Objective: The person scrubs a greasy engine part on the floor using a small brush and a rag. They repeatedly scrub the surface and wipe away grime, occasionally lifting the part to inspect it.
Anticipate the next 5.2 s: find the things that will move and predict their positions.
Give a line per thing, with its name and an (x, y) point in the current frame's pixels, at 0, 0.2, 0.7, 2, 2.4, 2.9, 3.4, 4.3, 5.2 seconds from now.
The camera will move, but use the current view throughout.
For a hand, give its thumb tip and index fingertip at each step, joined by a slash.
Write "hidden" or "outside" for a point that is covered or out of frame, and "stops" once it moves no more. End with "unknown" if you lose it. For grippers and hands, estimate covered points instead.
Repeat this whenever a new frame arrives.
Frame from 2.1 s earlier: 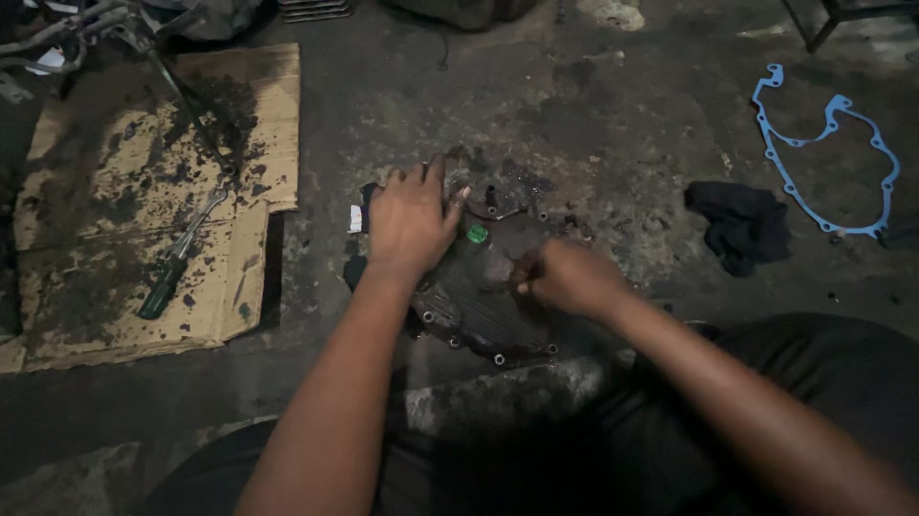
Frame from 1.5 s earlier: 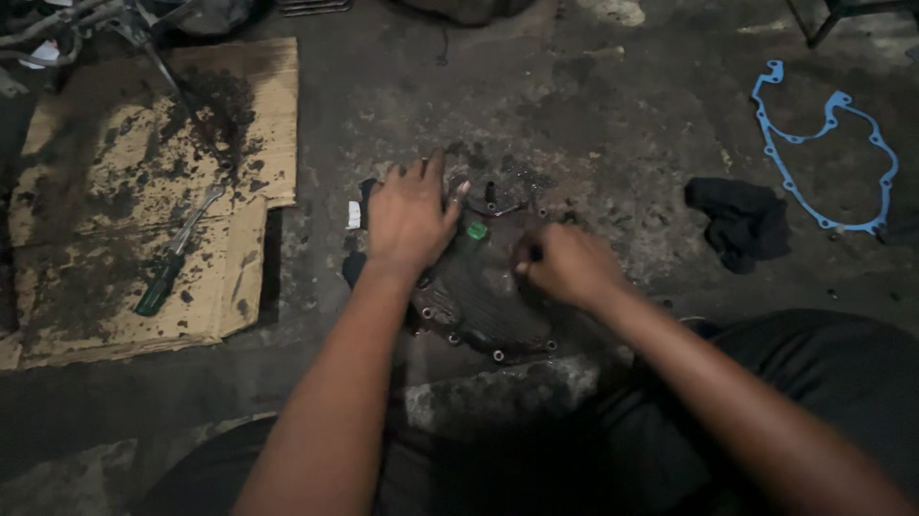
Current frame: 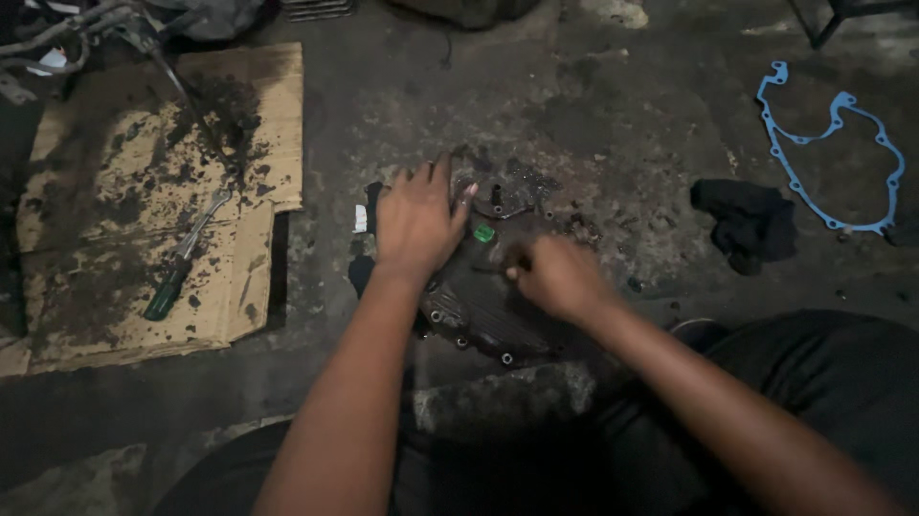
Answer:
greasy metal engine cover with green plug: (488, 271) (489, 274) (490, 274) (491, 274) (489, 281) (490, 276) (485, 281) (488, 276) (451, 260)
small dark scrubbing brush: (510, 267) (509, 270) (503, 276) (498, 277) (510, 279) (512, 256) (547, 291) (537, 289) (525, 290)
left hand: (471, 193)/(441, 152) (471, 196)/(445, 155) (474, 195)/(444, 159) (472, 193)/(444, 156) (473, 205)/(444, 162) (472, 200)/(442, 166) (468, 204)/(440, 162) (463, 203)/(438, 167) (401, 184)/(376, 147)
right hand: (516, 276)/(515, 264) (515, 286)/(509, 277) (507, 281)/(509, 273) (524, 294)/(513, 270) (526, 284)/(532, 282) (518, 268)/(524, 252) (552, 293)/(558, 295) (538, 298)/(559, 304) (534, 298)/(538, 288)

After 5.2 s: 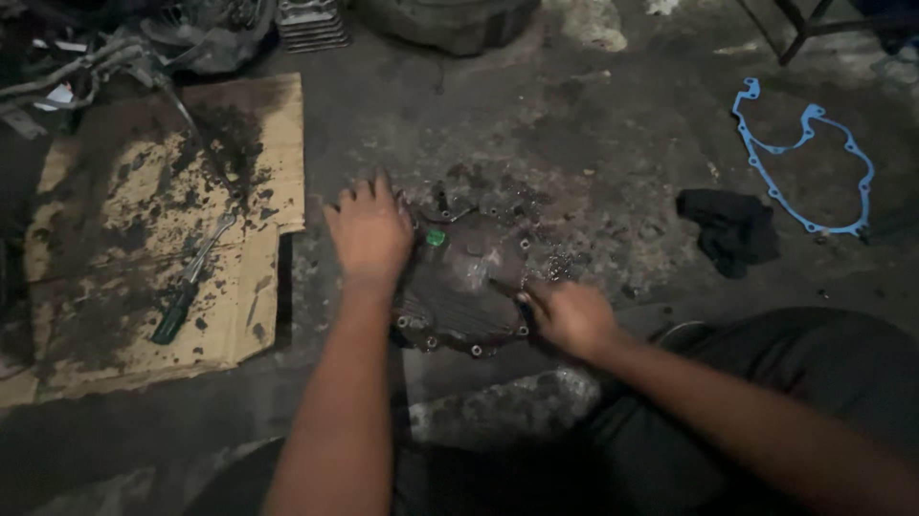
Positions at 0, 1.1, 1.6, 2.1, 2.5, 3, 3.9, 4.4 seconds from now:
small dark scrubbing brush: (520, 297) (535, 289) (539, 287) (534, 289) (523, 296) (538, 284) (540, 290) (538, 298)
left hand: (401, 201)/(376, 168) (94, 173)/(130, 156) (145, 152)/(187, 135) (167, 147)/(216, 138) (178, 144)/(221, 139) (186, 146)/(232, 142) (383, 182)/(348, 164) (414, 226)/(384, 184)
right hand: (529, 303)/(532, 294) (537, 276)/(549, 286) (543, 277)/(541, 266) (539, 279)/(541, 275) (532, 299)/(533, 293) (545, 275)/(548, 276) (544, 276)/(551, 284) (546, 292)/(549, 295)

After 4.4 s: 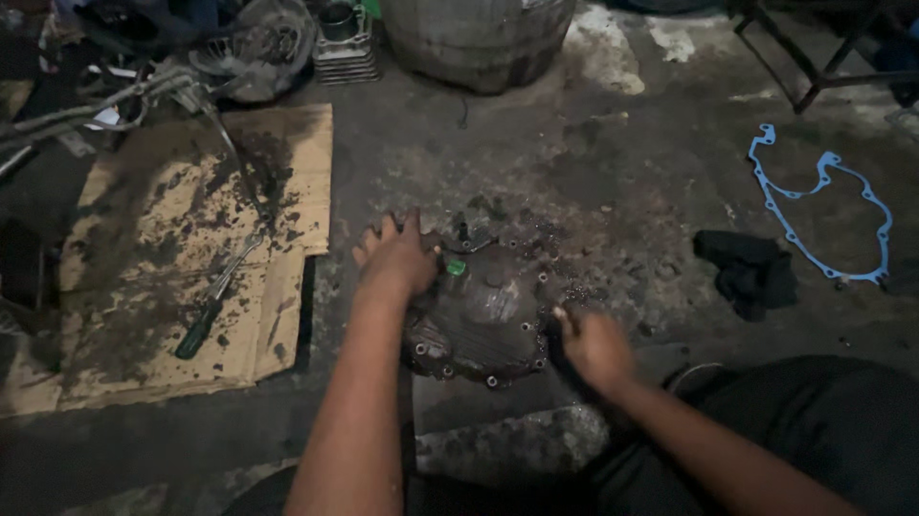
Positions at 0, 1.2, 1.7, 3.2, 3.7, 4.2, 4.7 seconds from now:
small dark scrubbing brush: (556, 325) (539, 342) (543, 330) (553, 315) (553, 317) (547, 323) (535, 336)
left hand: (438, 251)/(411, 209) (435, 247)/(422, 219) (434, 246)/(422, 219) (445, 287)/(411, 271) (448, 294)/(414, 272) stops
right hand: (564, 320)/(567, 322) (551, 347)/(548, 336) (555, 341)/(540, 321) (576, 332)/(546, 300) (564, 343)/(538, 313) (554, 338)/(549, 329) (537, 346)/(534, 337)

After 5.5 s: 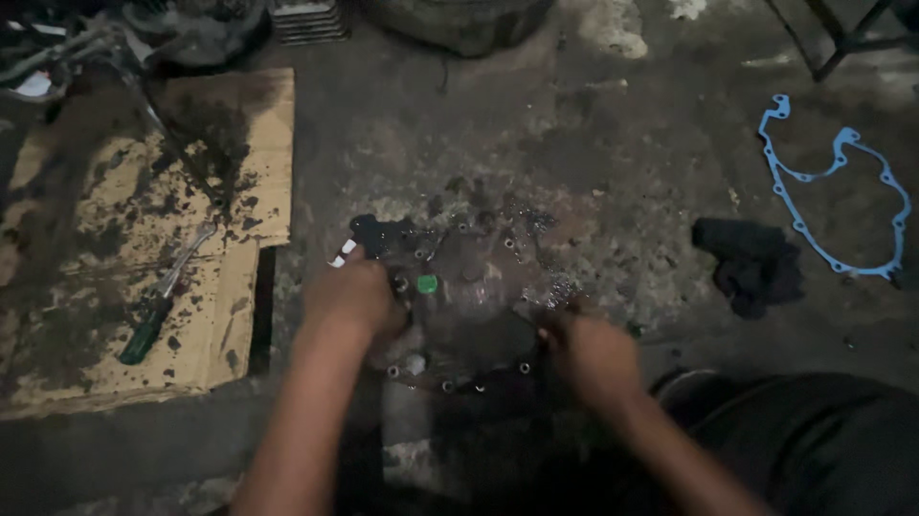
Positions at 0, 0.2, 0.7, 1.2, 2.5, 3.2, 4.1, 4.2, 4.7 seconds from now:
small dark scrubbing brush: (543, 321) (538, 300) (538, 289) (527, 287) (524, 295) (521, 294) (509, 308) (520, 289) (510, 305)
right hand: (545, 337)/(536, 317) (548, 307)/(527, 281) (546, 311)/(553, 305) (540, 311)/(538, 306) (530, 303)/(532, 293) (521, 298)/(526, 288) (510, 311)/(511, 293) (520, 295)/(517, 284) (507, 308)/(508, 295)

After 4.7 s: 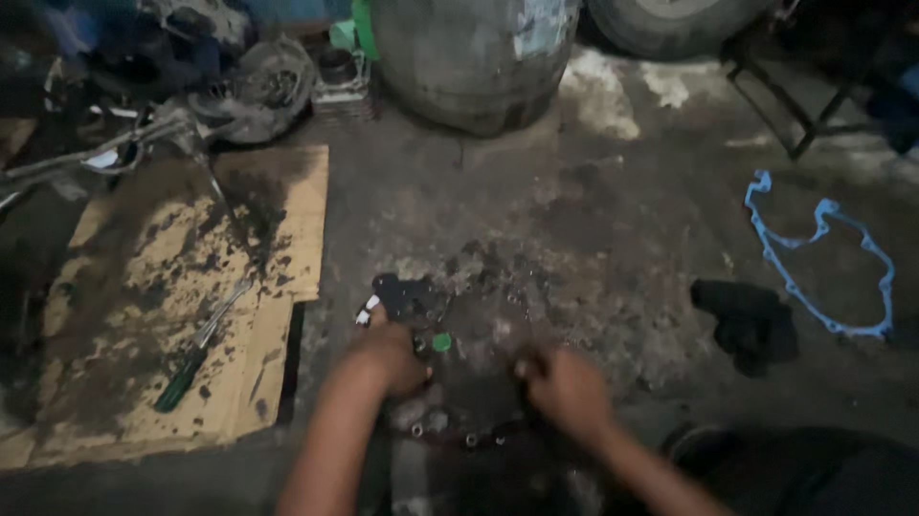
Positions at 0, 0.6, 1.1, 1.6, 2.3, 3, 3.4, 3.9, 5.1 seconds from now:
small dark scrubbing brush: (523, 363) (554, 337) (551, 350) (544, 354) (555, 342) (547, 338) (543, 319) (547, 315) (533, 339)
right hand: (520, 365)/(521, 353) (549, 341)/(549, 331) (553, 356)/(551, 346) (548, 361)/(556, 359) (564, 352)/(573, 352) (558, 350)/(551, 321) (564, 346)/(558, 317) (562, 328)/(557, 313) (544, 345)/(542, 316)

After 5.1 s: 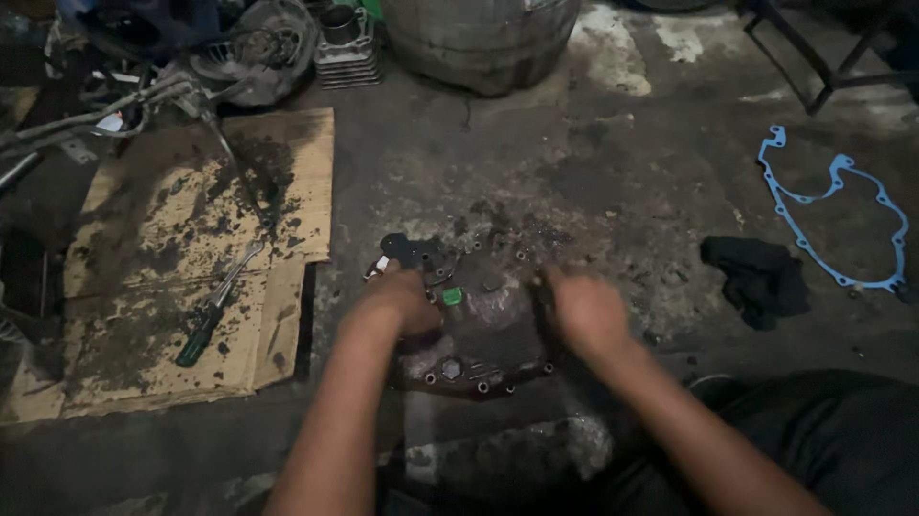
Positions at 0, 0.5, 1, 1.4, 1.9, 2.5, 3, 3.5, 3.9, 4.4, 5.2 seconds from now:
greasy metal engine cover with green plug: (468, 315) (473, 314) (482, 317) (463, 313) (457, 310) (458, 311) (461, 307) (457, 309) (451, 317) (452, 326) (458, 320)
small dark scrubbing brush: (541, 291) (531, 300) (580, 315) (504, 323) (501, 330) (485, 329) (493, 305) (483, 325) (457, 325) (481, 330) (486, 309)
left hand: (430, 319)/(417, 288) (441, 316)/(427, 294) (459, 295)/(419, 308) (407, 306)/(384, 290) (427, 295)/(392, 292) (431, 292)/(394, 293) (431, 286)/(402, 294) (440, 269)/(403, 286) (445, 253)/(406, 282) (448, 255)/(413, 275) (451, 258)/(416, 276)
right hand: (552, 297)/(551, 269) (548, 315)/(531, 282) (586, 336)/(592, 303) (529, 328)/(503, 305) (517, 341)/(499, 317) (500, 328)/(487, 305) (516, 324)/(496, 300) (510, 340)/(488, 309) (469, 336)/(471, 335) (505, 328)/(494, 312) (509, 310)/(478, 299)

